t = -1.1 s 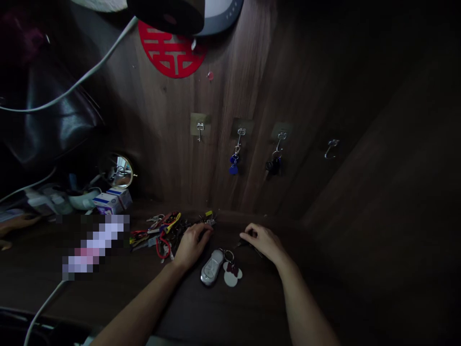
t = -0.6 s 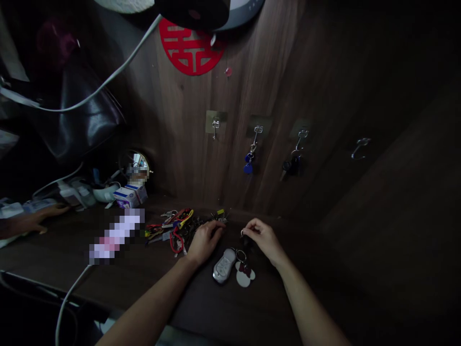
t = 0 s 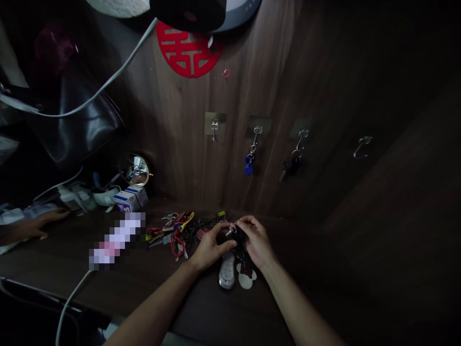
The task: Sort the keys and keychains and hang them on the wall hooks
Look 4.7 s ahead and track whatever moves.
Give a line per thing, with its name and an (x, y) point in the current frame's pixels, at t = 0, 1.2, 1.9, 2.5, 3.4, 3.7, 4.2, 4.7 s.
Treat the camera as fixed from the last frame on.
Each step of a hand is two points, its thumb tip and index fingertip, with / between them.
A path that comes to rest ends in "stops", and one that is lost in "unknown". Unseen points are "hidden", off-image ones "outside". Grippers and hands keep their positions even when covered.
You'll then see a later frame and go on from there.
bunch of black-headed keys: (237, 238) (227, 230) (226, 232) (224, 232) (286, 193) (295, 173) (291, 174) (289, 170)
left hand: (236, 244)/(234, 227) (223, 223)/(224, 232) (224, 225)/(225, 226) (225, 227)/(221, 231) (230, 239)/(231, 246) stops
right hand: (240, 221)/(242, 221) (234, 225)/(233, 222) (232, 228)/(230, 226) (226, 230)/(226, 232) (297, 182)/(294, 186) (309, 155)/(305, 160) (301, 158)/(297, 165) (291, 192)/(288, 190)

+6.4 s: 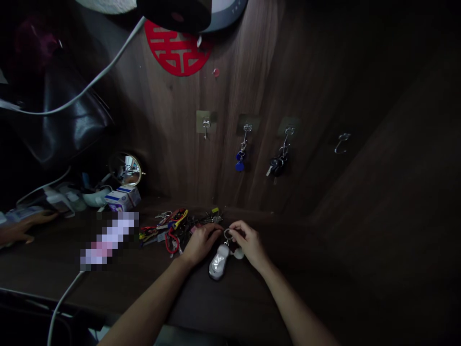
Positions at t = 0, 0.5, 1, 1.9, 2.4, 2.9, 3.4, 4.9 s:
silver fob keychain with mouse-shaped charm: (222, 258) (221, 250) (224, 248) (247, 225) (266, 216) (282, 183) (285, 168) (282, 172)
left hand: (221, 231)/(225, 233) (221, 227)/(221, 231) (221, 225)/(219, 231) (227, 239)/(231, 242) (228, 238)/(231, 242) (228, 239)/(231, 242) (228, 237)/(230, 243) (224, 246)/(230, 248)
right hand: (230, 230)/(230, 231) (232, 223)/(230, 223) (228, 225)/(225, 228) (258, 211)/(255, 213) (282, 200)/(276, 202) (302, 162)/(296, 166) (298, 140)/(295, 147) (241, 223)/(240, 224)

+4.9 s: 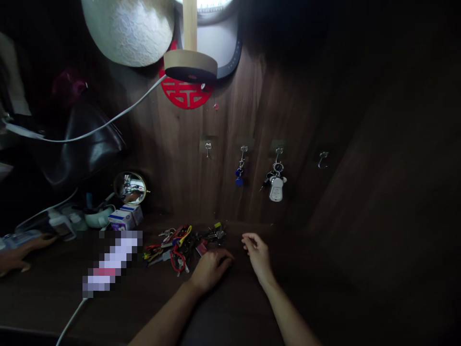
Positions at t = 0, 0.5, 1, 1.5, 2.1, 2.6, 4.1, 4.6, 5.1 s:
keys with yellow tag: (218, 226) (218, 226) (218, 226) (218, 226) (215, 225) (214, 227) (222, 231) (215, 196) (209, 166)
small bunch of silver keys: (220, 235) (220, 235) (226, 239) (233, 241) (236, 242) (236, 240) (230, 241) stops
left hand: (230, 260)/(236, 262) (216, 249)/(217, 234) (224, 264)/(229, 254) (214, 253)/(224, 251) (210, 228)/(216, 228) (214, 222)/(215, 224) (223, 223)/(221, 227) unknown
right hand: (245, 236)/(243, 237) (235, 243)/(233, 244) (236, 243)/(232, 242) (236, 245)/(231, 246) (242, 244)/(238, 243) (241, 242)/(236, 239) (235, 241)/(231, 240) stops

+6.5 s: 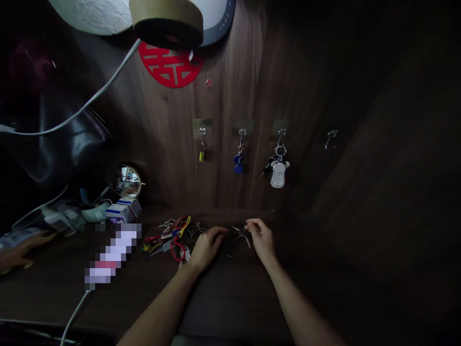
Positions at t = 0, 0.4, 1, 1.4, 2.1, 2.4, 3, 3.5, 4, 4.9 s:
bunch of dark brass keys: (229, 236) (233, 241) (232, 238) (232, 238) (232, 233) (230, 227) (228, 227) (229, 228) (227, 229) (231, 235)
left hand: (223, 236)/(230, 232) (230, 246)/(237, 237) (222, 240)/(225, 241) (221, 239)/(226, 238) (233, 238)/(233, 232) (228, 229)/(229, 227) (225, 227)/(229, 233) (226, 229)/(231, 226) (226, 230)/(227, 234) (225, 230)/(228, 227)
right hand: (249, 221)/(246, 223) (249, 227)/(242, 225) (256, 229)/(250, 228) (240, 234)/(239, 237) (236, 226)/(235, 227) (227, 235)/(228, 222) (235, 228)/(232, 224) (237, 226)/(234, 223) (232, 232)/(232, 233) (237, 228)/(234, 231)

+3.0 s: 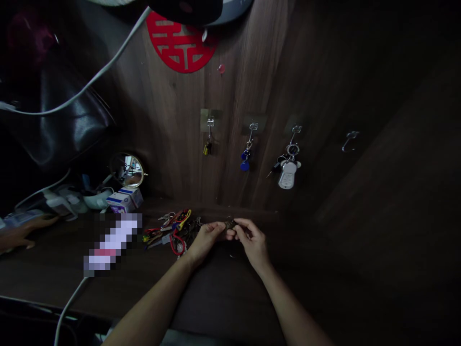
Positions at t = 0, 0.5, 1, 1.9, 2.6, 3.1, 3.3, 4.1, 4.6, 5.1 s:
bunch of dark brass keys: (230, 225) (231, 226) (229, 227) (233, 233) (228, 228) (211, 160) (208, 146) stops
left hand: (227, 225)/(230, 231) (228, 227)/(234, 225) (229, 229)/(229, 232) (227, 228)/(231, 225) (226, 221)/(225, 222) (210, 154)/(211, 156) (207, 135)/(208, 137) (204, 161)/(206, 160) (219, 223)/(223, 219) (209, 232)/(218, 230)

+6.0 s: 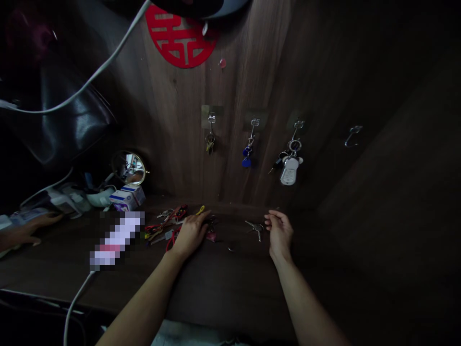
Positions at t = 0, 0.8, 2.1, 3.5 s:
left hand: (206, 225)/(212, 213) (204, 224)/(210, 209) (206, 224)/(207, 222) (205, 209)/(210, 214)
right hand: (271, 214)/(270, 213) (241, 229)/(235, 228) (245, 225)/(241, 225) (219, 213)/(216, 214)

